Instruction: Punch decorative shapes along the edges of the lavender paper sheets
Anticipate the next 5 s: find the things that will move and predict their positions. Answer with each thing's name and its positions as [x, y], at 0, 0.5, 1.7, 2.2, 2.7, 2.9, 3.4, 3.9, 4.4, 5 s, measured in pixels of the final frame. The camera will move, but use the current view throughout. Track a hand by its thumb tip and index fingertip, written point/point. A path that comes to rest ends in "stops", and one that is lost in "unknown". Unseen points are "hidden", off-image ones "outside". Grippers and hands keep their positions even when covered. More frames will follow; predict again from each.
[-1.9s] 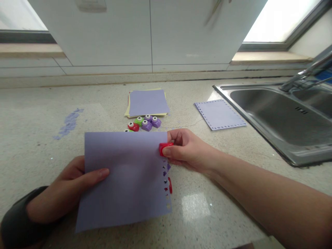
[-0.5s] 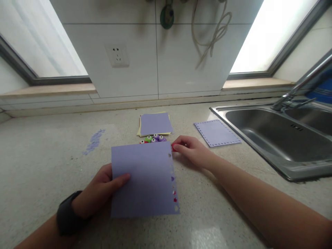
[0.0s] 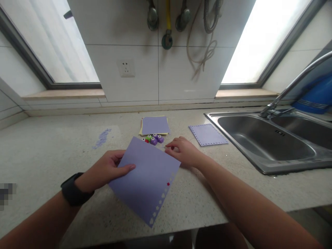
lavender paper sheet: [145, 178] [147, 169] [158, 158] [157, 159] [156, 160] [157, 161] [157, 163] [154, 166] [153, 165] [136, 153]
red craft punch: [173, 147] hidden hidden hidden hidden hidden hidden hidden hidden [168, 155]
left hand: [135, 166]/[141, 159] [129, 166]/[134, 162] [141, 174]/[143, 173] [139, 173]/[141, 174] [139, 174]/[139, 177] [140, 176]/[143, 174] [140, 180]/[142, 184] [147, 189]/[148, 190] [147, 187]/[147, 188] [137, 173]/[138, 168]
right hand: [166, 150]/[165, 151] [163, 156]/[166, 160] [181, 160]/[179, 163] [180, 160]/[179, 163] [181, 160]/[180, 163] [181, 160]/[180, 163] [182, 161]/[181, 164] [180, 162]/[180, 165] [180, 163]/[180, 168] [186, 153]/[179, 152]

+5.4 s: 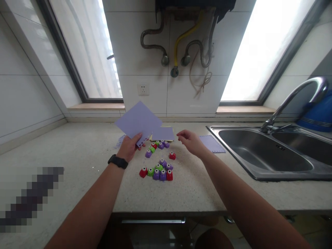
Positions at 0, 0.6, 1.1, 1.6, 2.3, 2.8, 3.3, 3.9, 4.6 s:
lavender paper sheet: [139, 123] [138, 127] [139, 127] [140, 127] [145, 129] [151, 130] [157, 145] [160, 155] [159, 156]
red craft punch: [172, 156] [173, 161] [172, 165] [172, 165] [172, 165] [172, 165] [172, 165] hidden hidden
green craft punch: [152, 149] [152, 149] [152, 149] [155, 152] [165, 148] [161, 141] [171, 148] [185, 136] [183, 137]
left hand: [143, 135]/[143, 134] [142, 136]/[142, 135] [142, 135]/[143, 135] [144, 136]/[144, 135] [150, 139]/[149, 139] [154, 142]/[155, 143] [150, 142]/[154, 144] [156, 149]/[157, 147] [154, 150]/[155, 148]
right hand: [179, 138]/[177, 137] [169, 154]/[173, 160] [165, 142]/[163, 139] [156, 152]/[155, 149] [166, 150]/[165, 149] [161, 143]/[161, 141] [172, 149]/[170, 148] [185, 137]/[184, 137] [185, 137]/[183, 135]

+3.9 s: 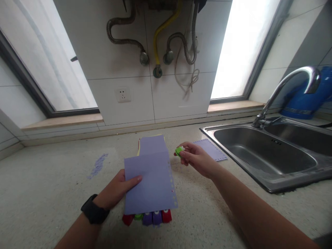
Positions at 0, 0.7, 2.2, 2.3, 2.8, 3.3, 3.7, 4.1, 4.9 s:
lavender paper sheet: [149, 183] [148, 185] [146, 190] stops
green craft punch: [179, 151] [176, 153] [171, 165] [171, 166] [171, 168] stops
right hand: [179, 154]/[178, 152] [179, 155]/[176, 151] [171, 164]/[170, 168] [171, 164]/[170, 168] [170, 167]/[169, 169] [169, 167]/[169, 169] [169, 167]/[169, 170] [169, 168]/[169, 170] [169, 171]/[172, 171]

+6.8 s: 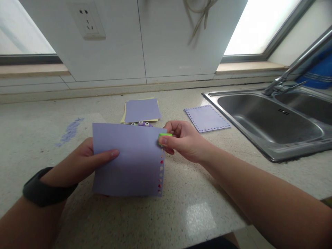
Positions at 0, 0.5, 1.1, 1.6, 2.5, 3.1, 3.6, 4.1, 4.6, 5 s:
lavender paper sheet: [129, 160] [128, 159] [127, 153] [124, 152] [127, 149] [101, 108] [91, 105] [95, 107] [86, 105] [81, 104]
green craft punch: [164, 139] [164, 137] [164, 135] [162, 140] [158, 152] [158, 152] [156, 152] stops
left hand: [116, 152]/[124, 135] [117, 150]/[124, 138] [113, 143]/[121, 138] [112, 143]/[118, 139] [111, 141]/[119, 142] [93, 123]/[95, 122] [88, 120]/[86, 117] [90, 121]/[91, 119] [82, 119]/[83, 118] [79, 118]/[79, 117]
right hand: [158, 143]/[167, 137] [160, 138]/[167, 134] [159, 138]/[162, 138] [156, 144]/[158, 145] [153, 136]/[156, 138] [168, 116]/[165, 111] [152, 137]/[154, 145] [147, 130]/[145, 128] [127, 144]/[111, 143] [114, 168]/[112, 157]

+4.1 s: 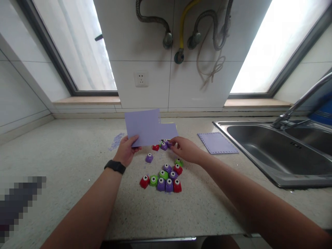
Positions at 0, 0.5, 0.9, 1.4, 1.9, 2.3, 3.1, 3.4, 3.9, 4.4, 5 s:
lavender paper sheet: [143, 128] [139, 126] [137, 126] [138, 126] [138, 127] [141, 128] [142, 129] [142, 129] [144, 131] [144, 131] [153, 134]
purple craft punch: [164, 147] [164, 147] [164, 147] [164, 147] [164, 147] [170, 150] [180, 149] [180, 148] [180, 142] stops
purple craft punch: [149, 158] [149, 158] [150, 157] [157, 159] stops
left hand: [140, 136]/[139, 135] [136, 135]/[134, 134] [135, 134]/[133, 133] [136, 134]/[134, 134] [136, 135]/[134, 134] [138, 136]/[136, 135] [139, 137]/[138, 136] [139, 137]/[138, 136] [140, 138]/[139, 136] [140, 138]/[139, 136] [147, 140]/[148, 137]
right hand: [172, 147]/[169, 145] [159, 155]/[148, 152] [152, 168]/[149, 162] [184, 141]/[176, 139] [171, 146]/[165, 142] [170, 148]/[168, 149] [179, 151]/[179, 149] [180, 150]/[178, 147] [179, 143]/[177, 139] [180, 140]/[178, 137] [180, 141]/[176, 139]

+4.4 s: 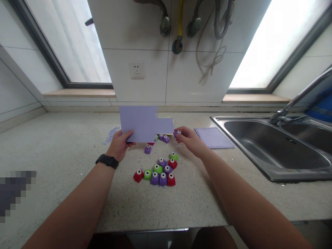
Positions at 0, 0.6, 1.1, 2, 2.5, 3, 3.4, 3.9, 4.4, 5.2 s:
lavender paper sheet: [139, 124] [148, 128] [151, 132] [154, 136] [153, 136] [151, 137] stops
purple craft punch: [177, 134] [175, 135] [175, 136] [182, 129] [187, 122] [192, 122] [190, 125] [188, 125] stops
left hand: [134, 131]/[134, 130] [141, 134]/[143, 131] [144, 137]/[146, 135] [147, 141]/[148, 140] [143, 139]/[141, 145] unknown
right hand: [175, 135]/[174, 132] [175, 135]/[172, 133] [175, 135]/[172, 134] [183, 127]/[181, 126] [189, 122]/[188, 120] [189, 129]/[194, 119] [187, 132]/[192, 122] [187, 129]/[189, 123] [188, 128]/[188, 124] [190, 125]/[188, 124]

